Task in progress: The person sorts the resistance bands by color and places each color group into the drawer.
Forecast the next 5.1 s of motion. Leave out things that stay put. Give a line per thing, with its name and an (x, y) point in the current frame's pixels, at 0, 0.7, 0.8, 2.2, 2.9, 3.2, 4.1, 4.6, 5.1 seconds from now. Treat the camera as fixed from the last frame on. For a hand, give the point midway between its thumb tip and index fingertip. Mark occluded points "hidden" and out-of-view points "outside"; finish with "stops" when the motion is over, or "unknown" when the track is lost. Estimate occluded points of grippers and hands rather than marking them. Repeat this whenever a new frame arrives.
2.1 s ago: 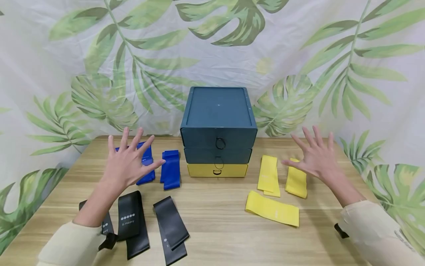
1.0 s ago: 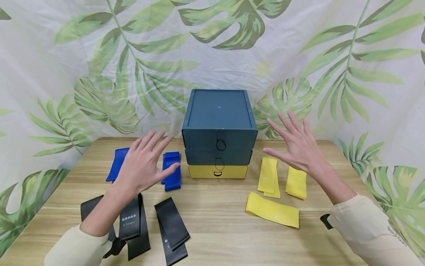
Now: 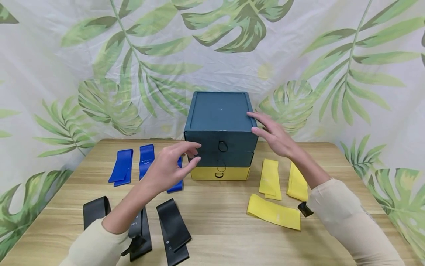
teal plastic drawer: (221, 141) (221, 141) (221, 141) (222, 143) (222, 149) (223, 153) (223, 158) stops
left hand: (193, 153) (209, 150) (213, 149) (218, 156) (218, 164) (218, 168) (216, 174) (188, 166) (167, 152)

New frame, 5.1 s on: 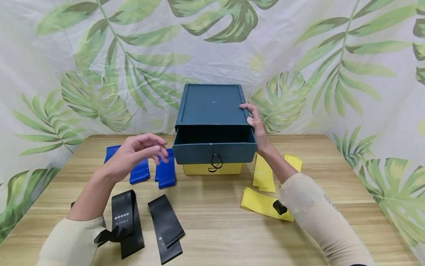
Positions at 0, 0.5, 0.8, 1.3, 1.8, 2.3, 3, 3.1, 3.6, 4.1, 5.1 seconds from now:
blue resistance band: (165, 169) (165, 169) (165, 169) (165, 169) (165, 169) (167, 168) (167, 168) (167, 168) (167, 168) (169, 167) (169, 151)
left hand: (157, 147) (157, 145) (160, 146) (161, 148) (163, 152) (162, 150) (160, 149) (160, 150) (163, 150) (165, 149) (162, 139)

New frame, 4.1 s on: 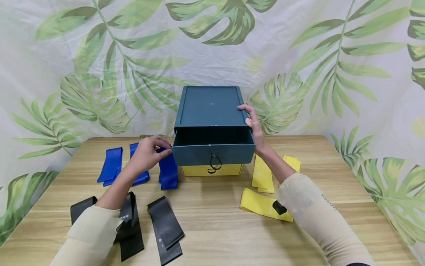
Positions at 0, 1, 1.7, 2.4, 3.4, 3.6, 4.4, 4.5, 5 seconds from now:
blue resistance band: (168, 168) (166, 153) (161, 147) (159, 143) (190, 109) (204, 103) (228, 112) (231, 113) (237, 120)
left hand: (164, 151) (161, 141) (155, 132) (150, 122) (185, 76) (203, 73) (226, 88) (226, 89) (234, 98)

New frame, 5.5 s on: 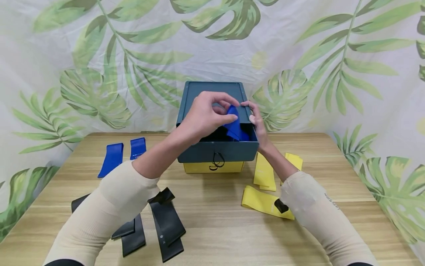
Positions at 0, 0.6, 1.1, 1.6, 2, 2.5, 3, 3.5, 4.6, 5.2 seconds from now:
blue resistance band: (234, 126) (216, 133) (212, 133) (220, 138) stops
blue resistance band: (138, 149) (138, 149) (138, 149) (138, 149) (138, 149) (138, 149) (138, 149) (137, 161) (137, 161) (133, 167)
left hand: (230, 112) (205, 122) (197, 124) (186, 122) (164, 121) (144, 132) (137, 140) (135, 143) (130, 143) (128, 150)

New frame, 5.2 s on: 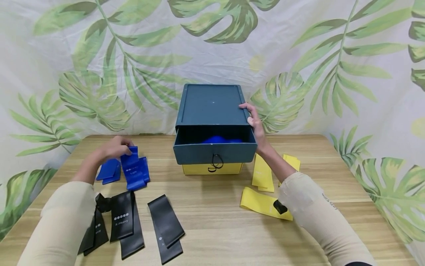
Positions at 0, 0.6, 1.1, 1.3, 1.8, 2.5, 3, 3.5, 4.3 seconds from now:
blue resistance band: (135, 168) (135, 172) (134, 174) (132, 176) (132, 177) (132, 175) (134, 172) (139, 160) (142, 153)
left hand: (127, 152) (135, 159) (133, 161) (131, 164) (132, 163) (131, 164) (133, 156) (136, 146) (136, 130)

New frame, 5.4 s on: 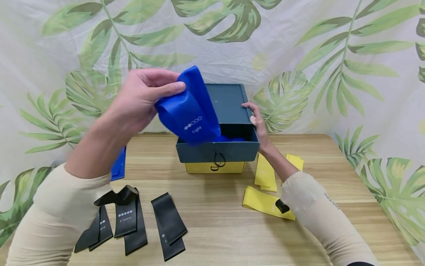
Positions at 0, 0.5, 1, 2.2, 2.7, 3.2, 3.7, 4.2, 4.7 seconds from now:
blue resistance band: (190, 109) (221, 106) (225, 121) (214, 133) (216, 134) (222, 133) stops
left hand: (177, 83) (217, 82) (215, 102) (191, 127) (191, 137) (185, 136) (168, 131) (134, 137) (121, 145)

